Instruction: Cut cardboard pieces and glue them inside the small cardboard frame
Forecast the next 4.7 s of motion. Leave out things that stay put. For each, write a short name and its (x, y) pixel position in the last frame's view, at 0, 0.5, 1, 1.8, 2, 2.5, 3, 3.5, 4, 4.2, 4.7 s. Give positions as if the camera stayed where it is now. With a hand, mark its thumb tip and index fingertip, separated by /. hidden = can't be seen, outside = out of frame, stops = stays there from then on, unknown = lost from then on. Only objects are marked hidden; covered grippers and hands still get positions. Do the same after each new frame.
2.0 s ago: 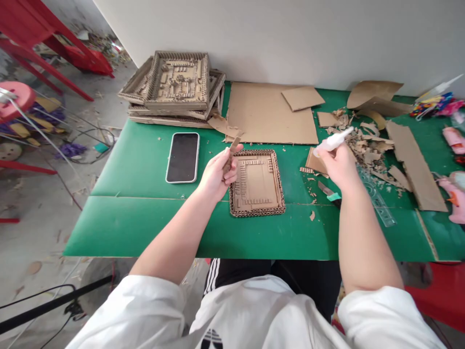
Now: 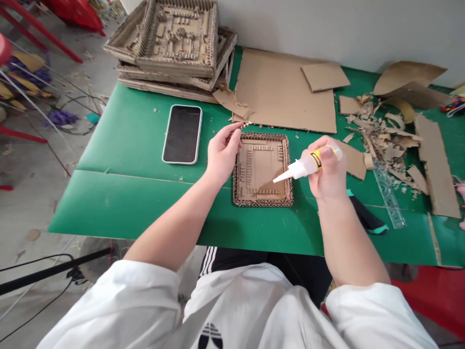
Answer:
white glue bottle with yellow label: (311, 163) (309, 164) (293, 174) (293, 174) (293, 174) (293, 174) (307, 155) (299, 168) (294, 172) stops
right hand: (318, 146)/(312, 155) (297, 155)/(292, 155) (279, 171)/(284, 177) (277, 174)/(285, 178) (275, 177)/(285, 179) (278, 174)/(286, 177) (310, 149)/(294, 139) (291, 157)/(286, 162) (283, 166)/(287, 173) (281, 168)/(285, 175) (277, 169)/(283, 176)

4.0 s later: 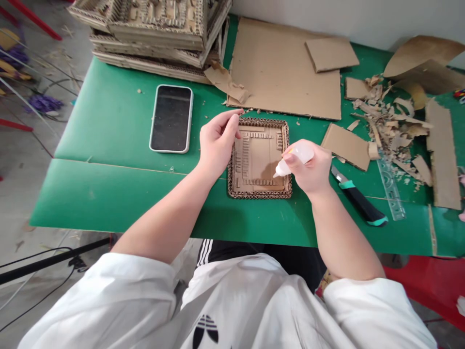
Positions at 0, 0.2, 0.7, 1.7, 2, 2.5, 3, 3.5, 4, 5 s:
white glue bottle with yellow label: (294, 160) (292, 160) (290, 161) (290, 162) (290, 162) (289, 162) (290, 161) (291, 159) (291, 154) (290, 142)
left hand: (236, 116)/(245, 112) (236, 116)/(245, 112) (237, 116)/(245, 114) (236, 116)/(245, 113) (236, 116)/(245, 114) (236, 115)/(244, 114) (236, 116)/(245, 114) (237, 115)/(245, 114) (233, 114)/(241, 112) (229, 108)/(238, 111)
right hand: (282, 154)/(286, 162) (280, 157)/(284, 165) (275, 158)/(282, 166) (273, 160)/(281, 165) (273, 161)/(281, 165) (273, 161)/(280, 164) (274, 157)/(281, 164) (276, 154)/(282, 161) (275, 149)/(283, 158) (275, 136)/(285, 145)

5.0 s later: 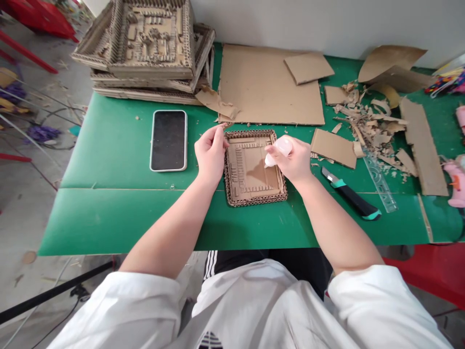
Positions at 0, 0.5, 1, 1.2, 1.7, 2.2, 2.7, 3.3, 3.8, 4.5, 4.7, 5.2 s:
white glue bottle with yellow label: (278, 151) (277, 143) (275, 134) (276, 130) (275, 129) (276, 133) (277, 138) (278, 142) (278, 144) (279, 149) (280, 153) (279, 153)
right hand: (264, 148)/(275, 154) (263, 137)/(273, 144) (263, 127)/(274, 136) (262, 123)/(272, 131) (263, 121)/(272, 129) (264, 124)/(274, 134) (266, 130)/(277, 140) (266, 137)/(279, 146) (266, 137)/(279, 146) (266, 144)/(279, 151) (266, 147)/(277, 154) (265, 148)/(276, 153)

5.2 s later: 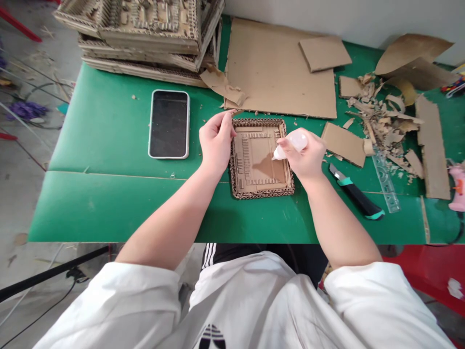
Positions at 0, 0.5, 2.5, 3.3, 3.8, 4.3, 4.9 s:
white glue bottle with yellow label: (291, 146) (291, 146) (294, 163) (295, 166) (293, 151) (296, 170) (296, 167)
right hand: (277, 140)/(286, 146) (279, 139)/(288, 146) (279, 158)/(289, 165) (280, 162)/(290, 168) (278, 148)/(288, 154) (279, 169)/(289, 173) (279, 165)/(289, 171)

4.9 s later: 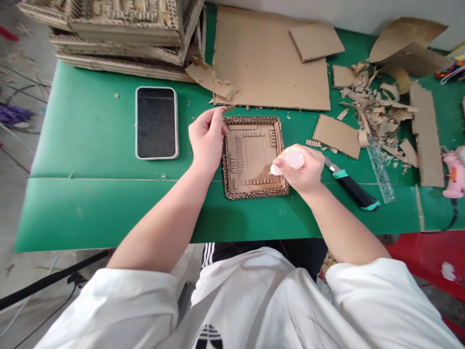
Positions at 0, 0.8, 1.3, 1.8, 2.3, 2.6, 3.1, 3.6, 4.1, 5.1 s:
white glue bottle with yellow label: (288, 162) (286, 142) (284, 130) (283, 117) (281, 115) (282, 123) (287, 145) (292, 166) (323, 145) (326, 118)
narrow corrugated cardboard strip: (226, 109) (227, 107) (228, 108) (229, 108) (227, 108) (228, 107) (228, 106) (228, 108) (228, 109) (244, 130)
left hand: (222, 107)/(228, 122) (221, 108)/(232, 116) (221, 108)/(231, 115) (220, 110)/(230, 116) (220, 109)/(231, 114) (220, 109)/(230, 114) (220, 108)/(230, 115) (221, 108)/(231, 116) (220, 109)/(230, 112) (251, 138)/(251, 114)
right hand: (271, 161)/(282, 165) (271, 136)/(282, 144) (272, 121)/(287, 135) (270, 105)/(282, 119) (268, 105)/(281, 117) (268, 115)/(282, 127) (272, 138)/(283, 147) (277, 160)/(285, 168) (338, 130)/(316, 134) (314, 126)/(333, 114)

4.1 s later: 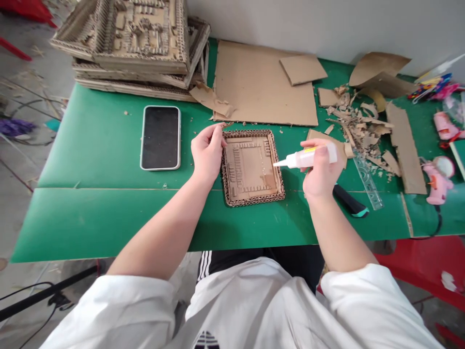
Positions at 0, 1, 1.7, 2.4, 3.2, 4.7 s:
white glue bottle with yellow label: (310, 157) (315, 132) (304, 133) stops
narrow corrugated cardboard strip: (227, 125) (241, 144) (241, 145) (257, 152) (261, 158) (264, 163)
left hand: (220, 126)/(228, 128) (247, 151)/(247, 130) (248, 153)/(240, 124) (257, 151)/(253, 131) (260, 136)/(256, 127) (262, 147)/(265, 146)
right hand: (320, 144)/(304, 148) (304, 140)/(320, 129) (295, 142)/(312, 118) (270, 166)/(276, 159) (270, 170)/(266, 166) (268, 180)/(265, 183)

